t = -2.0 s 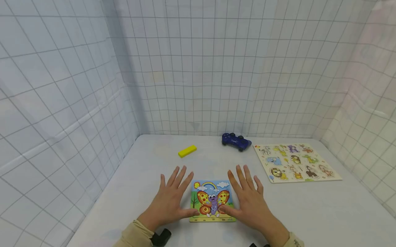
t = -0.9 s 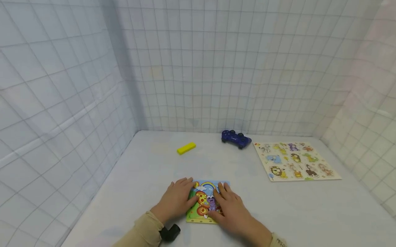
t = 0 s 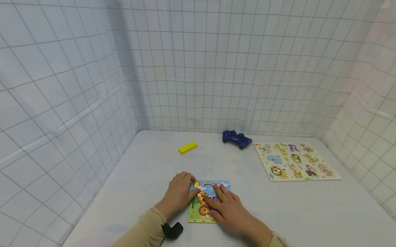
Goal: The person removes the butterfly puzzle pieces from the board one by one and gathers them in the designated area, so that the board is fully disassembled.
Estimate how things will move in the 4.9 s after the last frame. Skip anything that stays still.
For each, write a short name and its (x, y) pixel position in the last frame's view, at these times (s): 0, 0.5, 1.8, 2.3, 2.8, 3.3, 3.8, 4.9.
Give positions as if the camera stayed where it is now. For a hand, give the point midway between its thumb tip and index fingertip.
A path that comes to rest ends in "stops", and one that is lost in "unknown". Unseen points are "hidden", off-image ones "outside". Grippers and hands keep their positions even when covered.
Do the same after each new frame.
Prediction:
puzzle piece with yellow sun: (199, 187) (200, 185) (154, 184) stops
puzzle piece with rainbow: (210, 187) (210, 187) (210, 187) (210, 187) (210, 187) (210, 187) (211, 187) (208, 179)
left hand: (191, 186) (192, 181) (145, 178) (144, 180) (144, 179) (188, 184) (198, 188) (195, 177)

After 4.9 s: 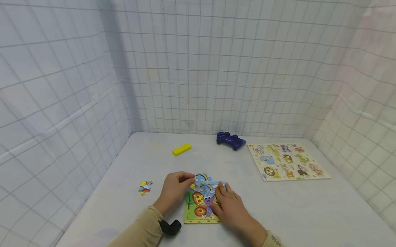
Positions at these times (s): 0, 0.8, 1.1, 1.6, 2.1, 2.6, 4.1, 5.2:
puzzle piece with rainbow: (202, 180) (160, 172) (165, 183) (163, 187) stops
left hand: (189, 179) (148, 171) (152, 181) (150, 186) (150, 186) (151, 187) (210, 192) (211, 192)

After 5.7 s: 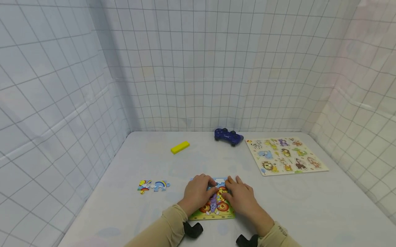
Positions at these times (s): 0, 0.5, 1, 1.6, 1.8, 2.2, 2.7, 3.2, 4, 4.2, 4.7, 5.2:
puzzle piece with cloud and wing tip: (221, 183) (218, 179) (191, 174) (178, 181) stops
left hand: (210, 187) (207, 180) (181, 174) (168, 182) (170, 183) (170, 186) (172, 184) (189, 198) (188, 197) (189, 198) (189, 197) (190, 193)
right hand: (217, 188) (216, 188) (216, 188) (217, 188) (216, 187) (216, 188) (217, 188) (214, 187) (199, 203) stops

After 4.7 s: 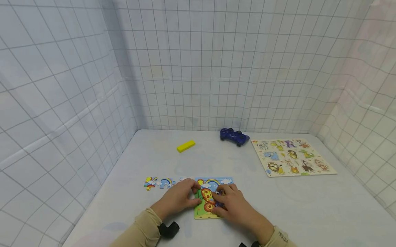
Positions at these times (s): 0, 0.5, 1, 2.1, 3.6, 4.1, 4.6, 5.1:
puzzle piece with tree and spotted wing: (205, 194) (205, 194) (205, 193) (149, 195) (148, 198) stops
left hand: (194, 195) (196, 192) (195, 191) (140, 194) (138, 194) (154, 186) (202, 191) (204, 192)
right hand: (204, 201) (204, 202) (204, 201) (204, 201) (205, 202) (206, 198) (208, 194) (216, 199)

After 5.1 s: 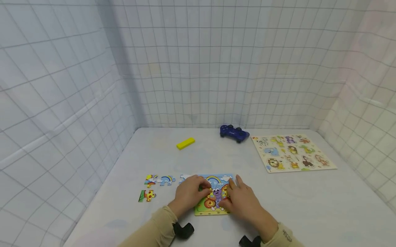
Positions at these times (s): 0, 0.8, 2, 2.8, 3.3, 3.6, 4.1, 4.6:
puzzle piece with purple butterfly face: (217, 192) (216, 191) (185, 179) (165, 196) stops
left hand: (204, 189) (206, 186) (174, 176) (156, 191) (155, 192) (155, 193) (173, 180) (207, 186)

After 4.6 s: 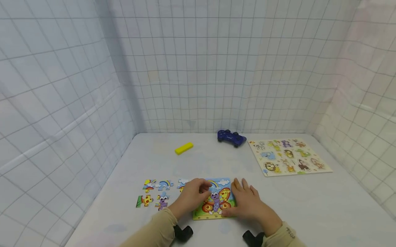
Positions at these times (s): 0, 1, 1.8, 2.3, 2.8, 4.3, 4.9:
puzzle piece with yellow spotted wing: (225, 195) (226, 195) (225, 193) (217, 190) (184, 183) hidden hidden
left hand: (204, 189) (212, 196) (214, 194) (206, 188) (172, 182) (189, 198) (196, 208)

